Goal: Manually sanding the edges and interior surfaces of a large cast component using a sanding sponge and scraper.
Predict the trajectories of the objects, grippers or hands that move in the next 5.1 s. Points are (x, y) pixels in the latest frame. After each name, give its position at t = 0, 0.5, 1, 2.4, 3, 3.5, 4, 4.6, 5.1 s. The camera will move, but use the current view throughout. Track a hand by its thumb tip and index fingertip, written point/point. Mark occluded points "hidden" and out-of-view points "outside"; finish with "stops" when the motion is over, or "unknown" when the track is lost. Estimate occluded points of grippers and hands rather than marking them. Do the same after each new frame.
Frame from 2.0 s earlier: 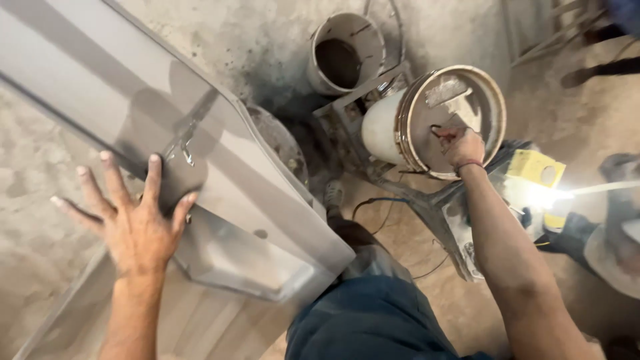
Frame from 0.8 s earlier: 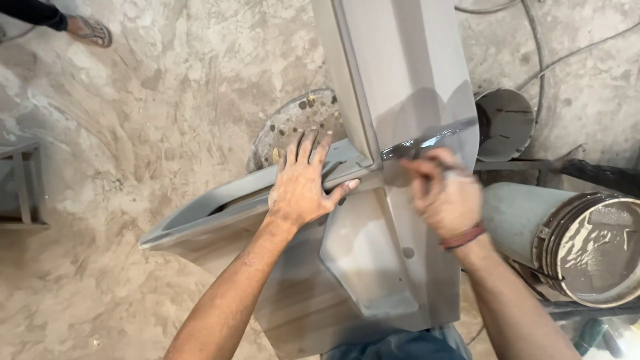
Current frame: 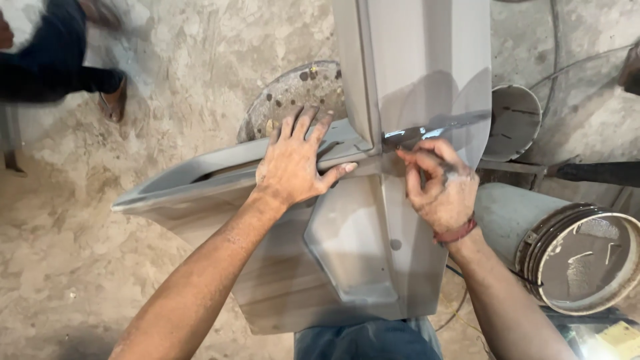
large grey cast toilet body: (365, 190) (359, 190) (358, 189) (354, 226) (441, 199) (411, 225) (342, 247) (367, 210) (362, 203)
thin metal scraper: (408, 151) (393, 147) (383, 154) (522, 275) hidden hidden hidden hidden hidden
olive-brown sanding sponge: hidden hidden hidden hidden hidden hidden hidden (399, 199) (404, 184)
left hand: (352, 169)/(326, 111) (355, 170)/(329, 112) (356, 171)/(331, 110) outside/(386, 354) (364, 318)/(349, 315) (356, 312)/(339, 304) (317, 229)/(284, 185) (348, 207)/(328, 141) (344, 200)/(325, 138)
right hand: (413, 161)/(406, 157) (411, 162)/(397, 152) (408, 157)/(398, 151) (520, 280)/(507, 272) (552, 217)/(544, 196) unknown

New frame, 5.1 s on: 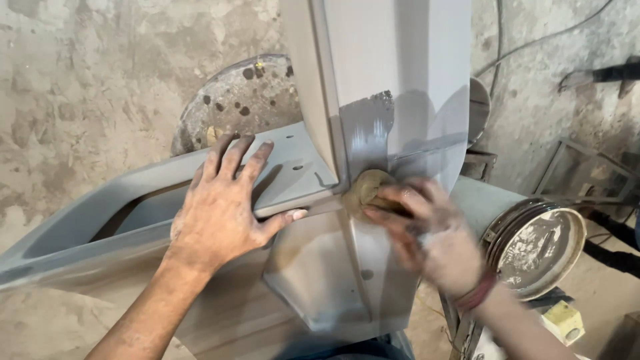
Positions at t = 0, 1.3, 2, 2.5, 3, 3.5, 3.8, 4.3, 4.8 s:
large grey cast toilet body: (325, 220) (339, 248) (266, 158) (288, 167) (313, 201) (353, 193) (366, 193) (382, 198) (385, 205)
olive-brown sanding sponge: (372, 192) (534, 225) (446, 209) (494, 232) (487, 229) (433, 209) (358, 180) (341, 160) (356, 192)
left hand: (302, 219)/(266, 140) (302, 234)/(264, 184) (190, 335)/(153, 334) (251, 329)/(208, 329) (283, 329)/(233, 338) (282, 213)/(218, 186) (287, 213)/(236, 181) (306, 214)/(250, 177) (304, 209)/(245, 173)
right hand: (397, 218)/(376, 204) (614, 228)/(552, 177) (470, 214)/(460, 194) (483, 243)/(510, 216) (476, 234)/(490, 223) unknown

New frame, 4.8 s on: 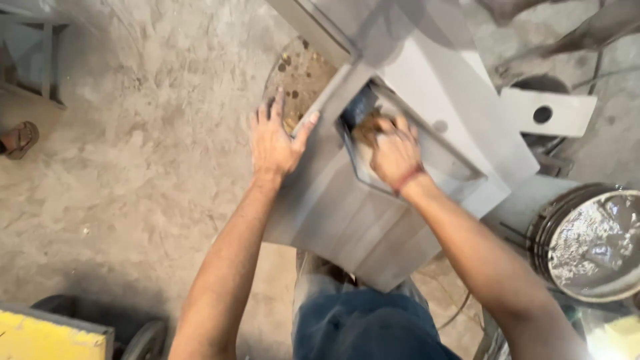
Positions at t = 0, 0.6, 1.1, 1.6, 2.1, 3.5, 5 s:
large grey cast toilet body: (385, 130) (375, 139) (376, 129) (385, 144) (378, 152) (406, 183) (401, 169)
olive-brown sanding sponge: (368, 130) (374, 102) (369, 116) (417, 180) (354, 95) (573, 243) hidden
left hand: (315, 119)/(279, 90) (315, 122)/(276, 92) (307, 120)/(267, 93) (309, 111)/(283, 89) (305, 110)/(282, 90) (388, 266)/(376, 246) (314, 188)/(288, 169)
right hand: (369, 140)/(354, 128) (364, 126)/(359, 112) (372, 131)/(362, 112) (440, 177)/(426, 161) (340, 116)/(341, 110) (576, 251)/(580, 227) (583, 272)/(564, 242)

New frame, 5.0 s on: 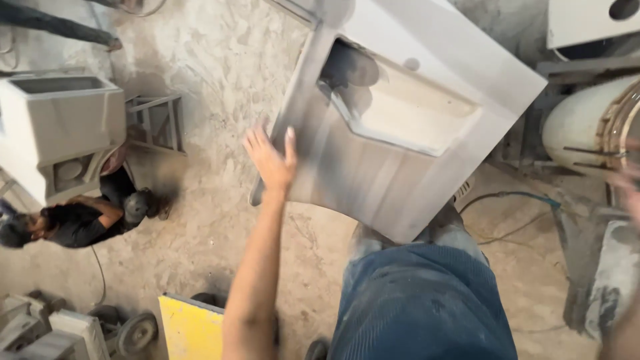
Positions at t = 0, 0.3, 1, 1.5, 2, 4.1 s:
large grey cast toilet body: (370, 100) (355, 97) (345, 88) (340, 87) (339, 86) (342, 48)
dark green abrasive pad: hidden (314, 64) (298, 66) (296, 68) (291, 66) hidden
left hand: (290, 133)/(264, 120) (275, 103)/(253, 84) (264, 99)/(241, 84) (264, 98)/(241, 83) (263, 104)/(237, 91) (270, 59)/(246, 42)
right hand: (576, 156)/(557, 129) (319, 71)/(319, 54) (297, 73)/(299, 73) stops

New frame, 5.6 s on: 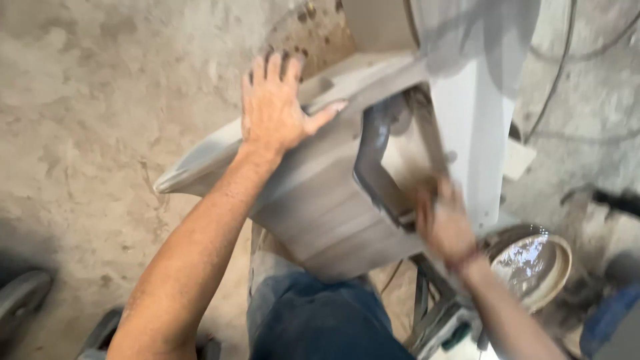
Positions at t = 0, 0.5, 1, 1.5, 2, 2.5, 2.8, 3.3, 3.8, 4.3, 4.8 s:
large grey cast toilet body: (385, 140) (374, 137) (378, 131) (371, 146) (346, 124) (348, 134) (345, 135) (362, 127) (391, 115) (378, 128) (348, 108)
olive-brown sanding sponge: (425, 198) (403, 162) (456, 219) (420, 96) (443, 157) (454, 224) (401, 99) (391, 87) (526, 244) (508, 228) (471, 191)
left hand: (338, 108)/(293, 59) (325, 113)/(279, 64) (325, 102)/(278, 62) (328, 120)/(287, 98) (321, 96)/(277, 98) (318, 103)/(279, 101) (320, 113)/(282, 110) (319, 108)/(281, 98) (293, 218)/(274, 197) (267, 209)/(246, 192) (285, 93)/(246, 58)
right hand: (415, 197)/(402, 178) (408, 184)/(400, 163) (475, 241)/(469, 220) (421, 129)/(418, 103) (444, 186)/(434, 159) (459, 221)/(461, 186) (416, 119)/(400, 93) (405, 106)/(398, 85) (518, 242)/(543, 234) (499, 230)/(518, 232) (473, 215)/(500, 170)

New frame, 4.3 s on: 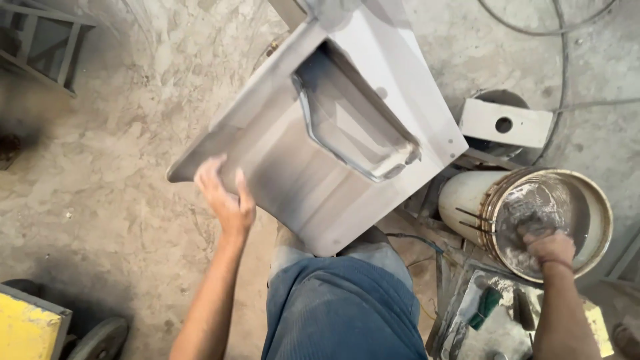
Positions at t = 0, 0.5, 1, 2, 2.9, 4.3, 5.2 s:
large grey cast toilet body: (325, 105) (311, 99) (308, 96) (372, 124) (363, 113) (335, 127) (347, 105)
olive-brown sanding sponge: (535, 228) (422, 155) (365, 83) (346, 94) (367, 110) (502, 234) (508, 202)
left hand: (241, 171)/(224, 157) (261, 92)/(239, 75) (277, 106)/(251, 83) (306, 97)/(292, 74) (296, 93)/(280, 70) (283, 89)/(260, 91) (284, 78)/(260, 88)
right hand: (522, 229)/(549, 232) (424, 175)/(444, 132) (356, 105)/(354, 93) (344, 96)/(344, 90) (370, 125)/(366, 106) (492, 235)/(510, 230) (464, 207)/(463, 183)

